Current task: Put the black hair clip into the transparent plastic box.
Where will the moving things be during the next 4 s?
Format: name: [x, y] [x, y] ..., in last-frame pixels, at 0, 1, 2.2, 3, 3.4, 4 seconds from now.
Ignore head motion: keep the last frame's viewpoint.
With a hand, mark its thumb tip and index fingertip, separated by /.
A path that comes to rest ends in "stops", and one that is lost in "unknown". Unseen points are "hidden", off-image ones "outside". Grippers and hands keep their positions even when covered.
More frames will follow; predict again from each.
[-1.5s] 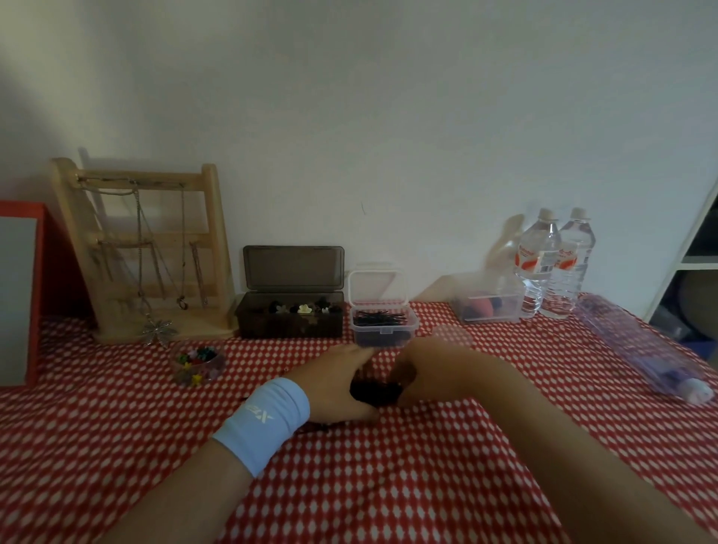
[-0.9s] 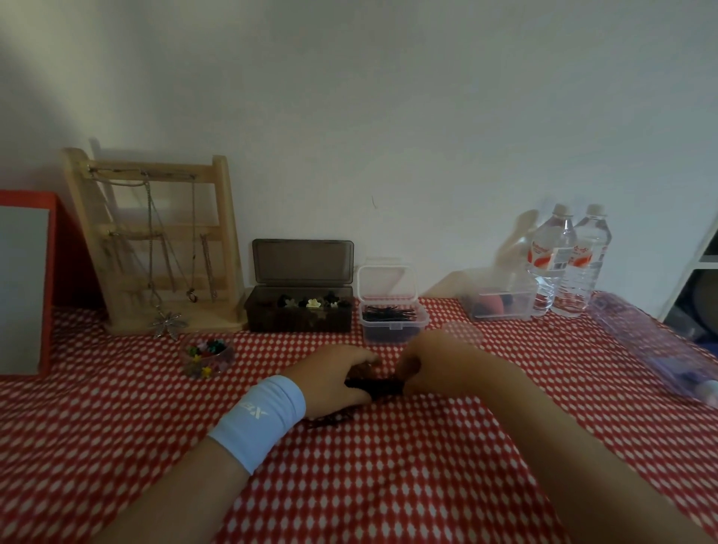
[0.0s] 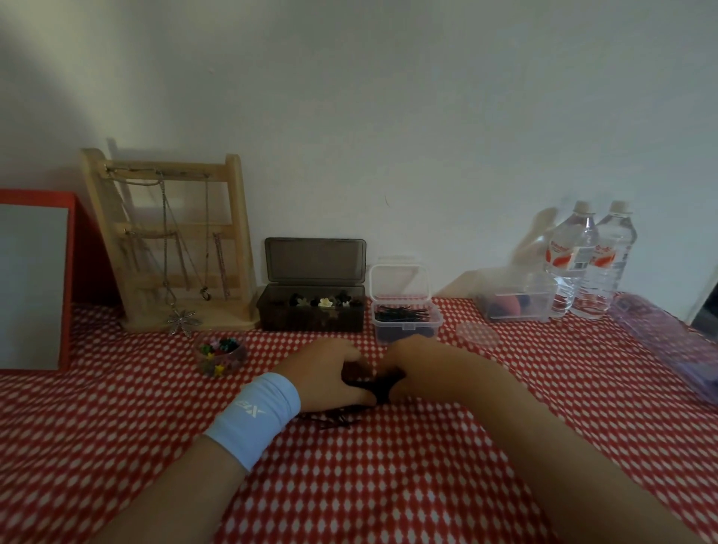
bunch of black hair pins: [383, 385] [402, 346] [391, 367] [402, 346] [427, 312] [428, 307]
left hand: [378, 394]/[374, 375] [352, 350]/[364, 340] [380, 332]/[392, 325] [369, 315]/[380, 302] [396, 334]/[418, 336] [398, 346]/[416, 338]
right hand: [386, 389]/[372, 379] [394, 334]/[387, 347] [370, 360]/[367, 381] [384, 329]/[377, 335] [420, 295]/[410, 295] [421, 293]/[411, 292]

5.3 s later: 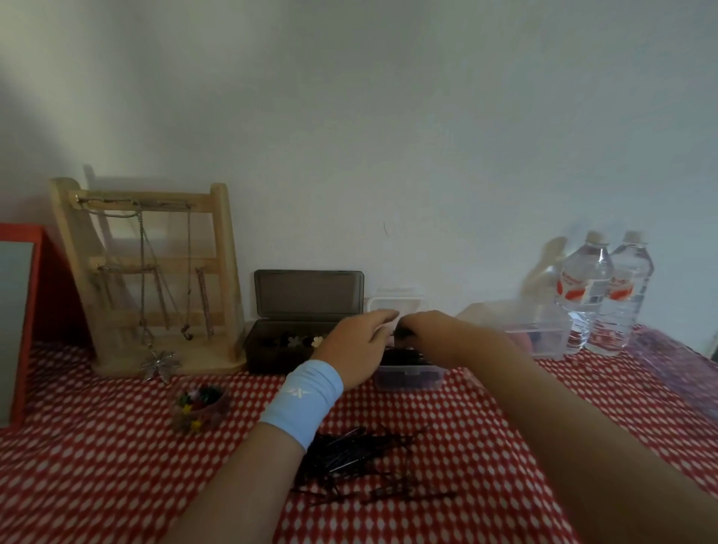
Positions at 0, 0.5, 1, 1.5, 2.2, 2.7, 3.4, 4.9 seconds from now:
bunch of black hair pins: [404, 335] [409, 355] [409, 355] [409, 355] [409, 355] [409, 355] [409, 355] hidden
bunch of black hair pins: hidden hidden hidden hidden hidden hidden [363, 451] [317, 447]
left hand: [387, 324]/[398, 310] [390, 350]/[395, 331] [401, 356]/[407, 338] [407, 335]/[411, 316] [369, 318]/[374, 317] [406, 370]/[402, 333] [372, 494]/[359, 408] [289, 447]/[305, 439]
right hand: [402, 339]/[400, 342] [410, 348]/[401, 322] [421, 336]/[417, 334] [420, 328]/[418, 329] [432, 316]/[430, 321] [417, 347]/[399, 349] [397, 480]/[377, 418] [342, 449]/[319, 427]

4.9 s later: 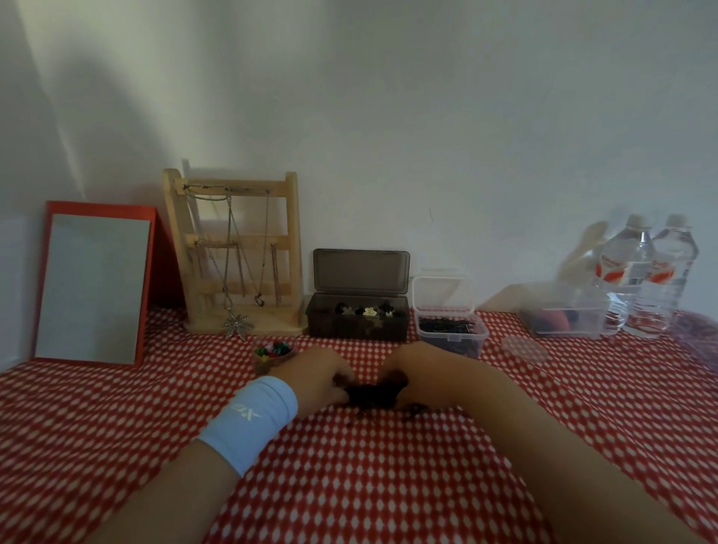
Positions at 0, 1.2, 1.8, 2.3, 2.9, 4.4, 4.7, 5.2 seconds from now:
bunch of black hair pins: [372, 394] [440, 358] [420, 349] [448, 319] [440, 322] [435, 341] [456, 298] [443, 313]
left hand: [351, 389]/[363, 386] [371, 326]/[379, 342] [402, 325]/[419, 307] [438, 357]/[444, 359] [429, 353]/[437, 352] [416, 311]/[435, 309] [422, 265]/[440, 266] [432, 305]/[442, 306]
right hand: [394, 396]/[374, 379] [426, 362]/[419, 360] [408, 351]/[402, 351] [439, 305]/[442, 297] [429, 312]/[427, 308] [420, 331]/[420, 343] [444, 298]/[446, 311] [451, 314]/[433, 310]

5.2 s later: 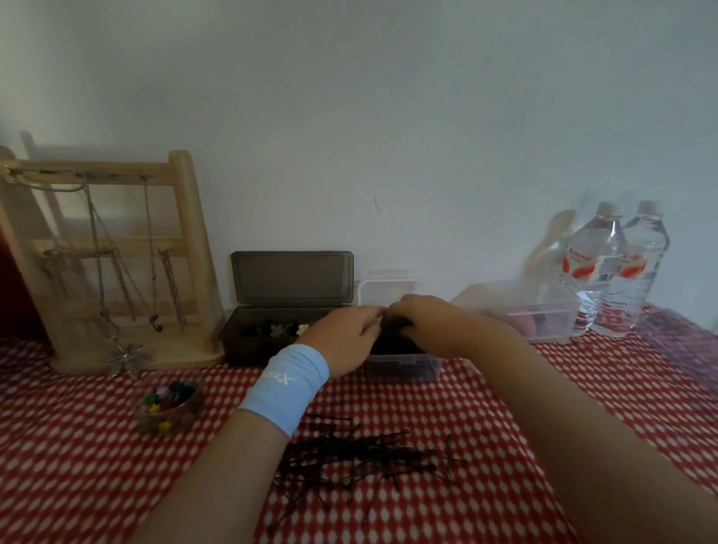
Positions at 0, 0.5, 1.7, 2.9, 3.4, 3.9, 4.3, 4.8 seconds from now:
bunch of black hair pins: [395, 326] [407, 340] [407, 340] [407, 340] hidden hidden hidden hidden
bunch of black hair pins: hidden hidden hidden [356, 451] [348, 452] [356, 449] [337, 453] [334, 451]
left hand: [380, 320]/[393, 318] [402, 337]/[401, 306] [401, 336]/[403, 312] [347, 492]/[334, 389] [359, 490]/[355, 396] [367, 462]/[374, 420] [319, 481]/[327, 419] [321, 469]/[322, 425]
right hand: [404, 328]/[383, 322] [425, 320]/[401, 316] [413, 323]/[397, 322] [381, 432]/[365, 422] [371, 457]/[346, 430] [407, 447]/[401, 447] [352, 476]/[339, 430] [347, 452]/[336, 425]

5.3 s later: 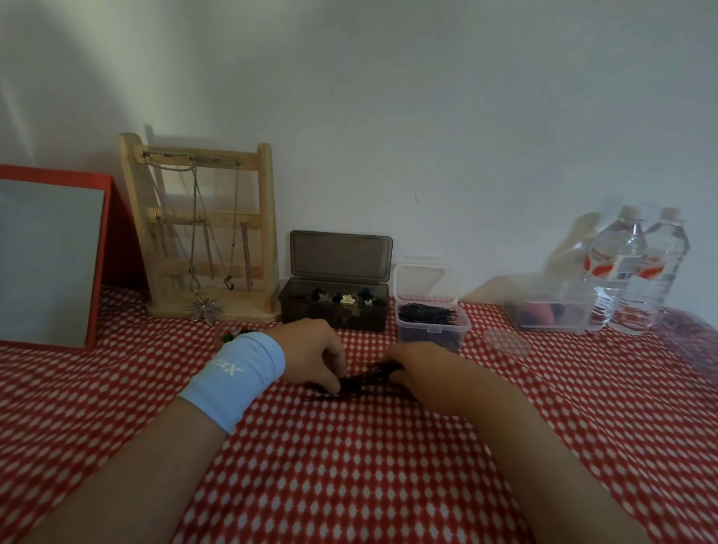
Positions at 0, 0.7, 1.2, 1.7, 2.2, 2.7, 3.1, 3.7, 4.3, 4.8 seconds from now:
bunch of black hair pins: [379, 374] [402, 349] [394, 357] [395, 358] [422, 320] [419, 319] [426, 309] [419, 307] [430, 294] [433, 311]
left hand: [344, 383]/[348, 374] [372, 313]/[382, 302] [384, 317]/[398, 310] [383, 315]/[399, 298] [398, 321]/[408, 315] [410, 356]/[419, 364] [402, 338]/[429, 334] [397, 288]/[421, 273] [399, 274]/[417, 266] [413, 304]/[423, 284]
right hand: [391, 370]/[379, 365] [392, 346]/[386, 356] [380, 352]/[366, 352] [380, 351]/[370, 354] [409, 308]/[407, 306] [406, 304]/[402, 301] [418, 298]/[405, 298] [403, 302]/[396, 311] [429, 300]/[421, 301] [433, 311]/[423, 296]

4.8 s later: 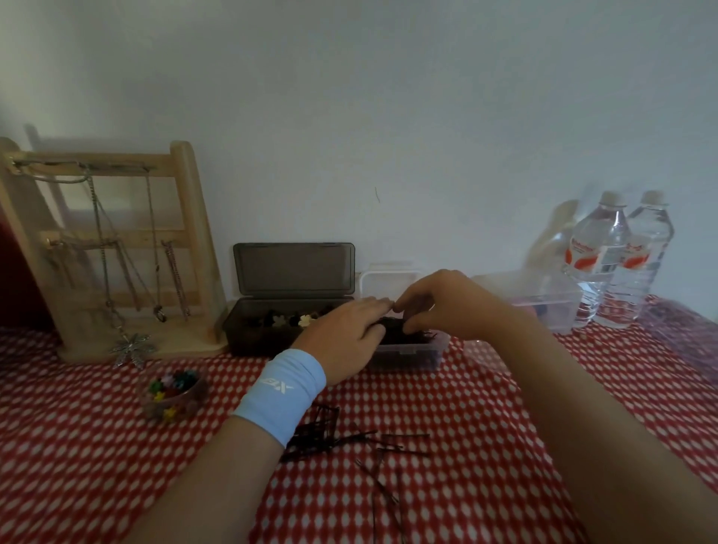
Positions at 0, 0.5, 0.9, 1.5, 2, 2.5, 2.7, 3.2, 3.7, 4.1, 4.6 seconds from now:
bunch of black hair pins: [331, 440] [331, 440] [331, 440] [351, 433] [364, 459] [350, 445] [338, 443] [343, 444] [337, 444] [327, 444] [354, 440]
left hand: [381, 322]/[392, 296] [409, 342]/[413, 303] [368, 317]/[379, 311] [335, 421]/[344, 407] [393, 523]/[359, 421] [346, 505]/[341, 414] [323, 464]/[331, 428] [318, 474]/[336, 427] [287, 491]/[298, 439] [314, 454]/[319, 398] [338, 438]/[337, 413]
right hand: [404, 328]/[392, 311] [424, 323]/[411, 317] [401, 320]/[393, 316] [392, 446]/[370, 425] [381, 474]/[377, 466] [381, 505]/[349, 420] [345, 493]/[323, 413] [361, 455]/[351, 425] [375, 447]/[347, 426] [335, 440]/[324, 406] [360, 460]/[347, 405]

